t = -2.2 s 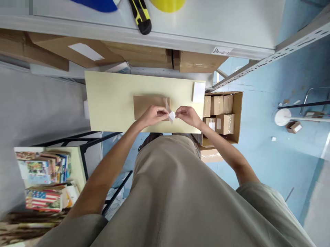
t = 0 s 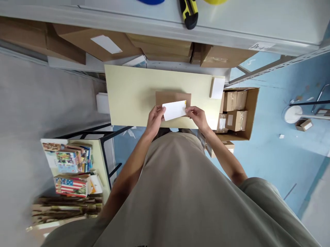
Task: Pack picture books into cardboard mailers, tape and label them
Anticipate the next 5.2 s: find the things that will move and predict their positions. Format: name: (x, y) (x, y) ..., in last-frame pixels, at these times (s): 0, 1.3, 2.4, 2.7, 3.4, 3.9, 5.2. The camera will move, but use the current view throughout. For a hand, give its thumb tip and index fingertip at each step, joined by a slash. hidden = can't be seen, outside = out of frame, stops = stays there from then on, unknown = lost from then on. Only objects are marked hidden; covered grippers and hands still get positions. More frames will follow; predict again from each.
small brown cardboard mailer: (173, 101) (173, 101) (173, 101) (171, 106) stops
white adhesive label: (174, 110) (173, 105) (171, 105) (172, 108) (167, 109) (168, 107) (168, 105)
left hand: (166, 107)/(165, 109) (163, 102)/(162, 103) (159, 101)/(160, 102) (162, 106)/(163, 106) (159, 109)/(157, 105) (170, 115)/(163, 102) (158, 120)/(157, 110)
right hand: (185, 109)/(186, 111) (183, 104)/(185, 107) (184, 104)/(184, 105) (184, 104)/(182, 106) (173, 111)/(173, 102) (169, 117)/(172, 101) (179, 119)/(188, 110)

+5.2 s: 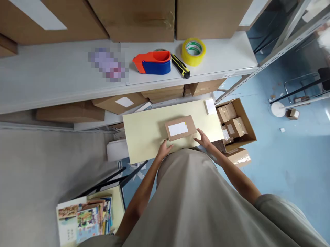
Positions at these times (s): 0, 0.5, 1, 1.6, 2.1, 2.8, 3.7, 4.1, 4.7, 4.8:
small brown cardboard mailer: (180, 128) (189, 134) (208, 128) (236, 132) (230, 133) stops
white adhesive label: (178, 128) (188, 127) (217, 120) hidden hidden hidden hidden hidden hidden hidden
orange and blue tape dispenser: (153, 62) (153, 62) (153, 62) (153, 62) (153, 62) (153, 62) (152, 64) (158, 121) (175, 125) (175, 127)
thin whitish tape roll: (160, 51) (160, 51) (160, 51) (160, 51) (160, 51) (160, 51) (163, 54) (154, 129) (168, 134) (169, 135)
left hand: (174, 144)/(170, 136) (178, 138)/(176, 133) (209, 129)/(203, 124) (243, 127)/(240, 121) (220, 133)/(216, 132) (164, 137)/(164, 134) (133, 146)/(137, 138) (159, 138)/(159, 133) (170, 140)/(158, 126) (171, 140)/(163, 127)
right hand: (191, 137)/(195, 127) (203, 138)/(204, 133) (232, 134)/(228, 130) (252, 138)/(246, 139) (237, 124)/(230, 128) (186, 127)/(184, 127) (152, 73)/(154, 63) (162, 127)/(159, 125) (175, 137)/(174, 129) (176, 138)/(176, 131)

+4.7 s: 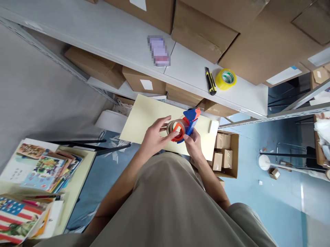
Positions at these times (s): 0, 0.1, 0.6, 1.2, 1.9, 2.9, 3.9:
orange and blue tape dispenser: (187, 125) (186, 126) (182, 124) (183, 120) (183, 113) (182, 115) (174, 126)
thin whitish tape roll: (176, 129) (176, 131) (174, 132) (176, 129) (173, 122) (171, 123) (163, 142)
left hand: (179, 133)/(173, 118) (179, 134)/(176, 121) (170, 127)/(172, 123) (173, 126)/(171, 116) (181, 132)/(167, 102) (171, 132)/(169, 107) (159, 135)/(164, 130)
right hand: (182, 133)/(182, 128) (183, 135)/(183, 131) (188, 130)/(186, 127) (187, 124)/(186, 122) (187, 117)/(186, 116) (186, 121)/(184, 119) (173, 140)/(175, 129)

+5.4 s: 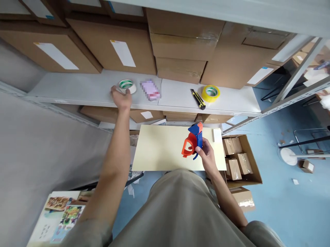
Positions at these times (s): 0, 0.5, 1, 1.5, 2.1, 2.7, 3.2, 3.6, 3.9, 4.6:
orange and blue tape dispenser: (193, 141) (210, 136) (219, 138) (211, 136) (191, 147) hidden hidden hidden hidden hidden
yellow tape roll: (210, 93) (210, 93) (210, 93) (197, 99) (170, 145) (162, 155) (169, 152) (173, 154) stops
right hand: (195, 146)/(196, 139) (217, 140)/(215, 135) (229, 142)/(224, 135) (215, 142)/(214, 133) (190, 152)/(188, 148) (172, 165)/(170, 147) (166, 167)/(168, 143) (172, 164)/(174, 149) (171, 164)/(170, 146) (178, 164)/(174, 148)

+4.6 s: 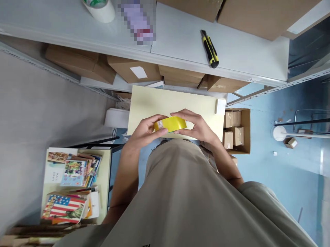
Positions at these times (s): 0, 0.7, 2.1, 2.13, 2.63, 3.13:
yellow tape roll: (170, 124) (179, 129) (175, 109) (174, 108) (148, 103) (121, 98)
left hand: (167, 133)/(169, 120) (178, 136)/(173, 131) (185, 134)/(162, 93) (184, 135)/(161, 93) (158, 133)/(134, 84) (127, 133)/(107, 76)
right hand: (174, 135)/(169, 116) (179, 142)/(176, 122) (179, 116)/(174, 109) (177, 116)/(173, 109) (137, 116)/(146, 102) (93, 111)/(120, 96)

